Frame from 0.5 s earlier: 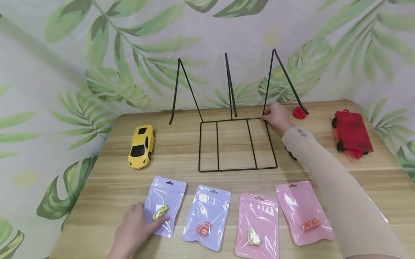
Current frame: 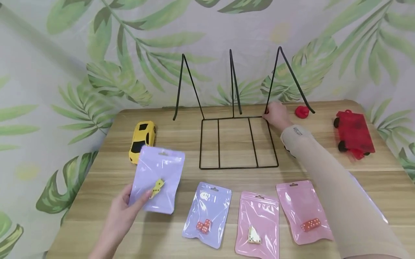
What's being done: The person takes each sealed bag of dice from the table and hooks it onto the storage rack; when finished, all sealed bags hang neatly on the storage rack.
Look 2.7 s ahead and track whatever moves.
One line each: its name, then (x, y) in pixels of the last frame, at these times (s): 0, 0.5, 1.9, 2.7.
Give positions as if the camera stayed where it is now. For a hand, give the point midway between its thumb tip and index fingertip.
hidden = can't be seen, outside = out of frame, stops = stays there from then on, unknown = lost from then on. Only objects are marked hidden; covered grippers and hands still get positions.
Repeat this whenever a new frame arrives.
purple bag of yellow dice: (158, 180) (180, 145) (186, 96) (186, 79)
left hand: (144, 187) (170, 159) (180, 108) unknown

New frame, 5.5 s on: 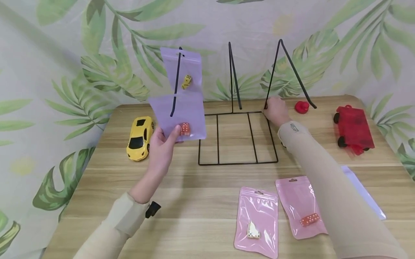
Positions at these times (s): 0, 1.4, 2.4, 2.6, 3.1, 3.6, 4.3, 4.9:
purple bag of red dice: (180, 117) (184, 86) stops
pink bag of yellow dice: (257, 221) (257, 221) (253, 223) (253, 223) (253, 223) (247, 223) (240, 146) (243, 133)
left hand: (172, 124) (195, 137) (235, 206) (234, 208) (234, 208) (231, 211) (225, 142) (228, 131)

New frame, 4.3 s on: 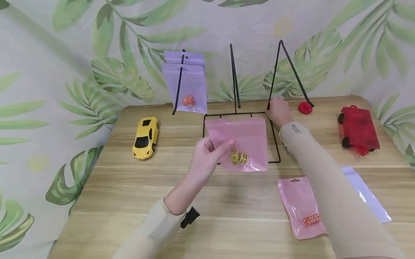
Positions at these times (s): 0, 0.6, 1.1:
pink bag of yellow dice: (239, 145) (242, 132) (241, 108)
left hand: (226, 140) (228, 130) (224, 111)

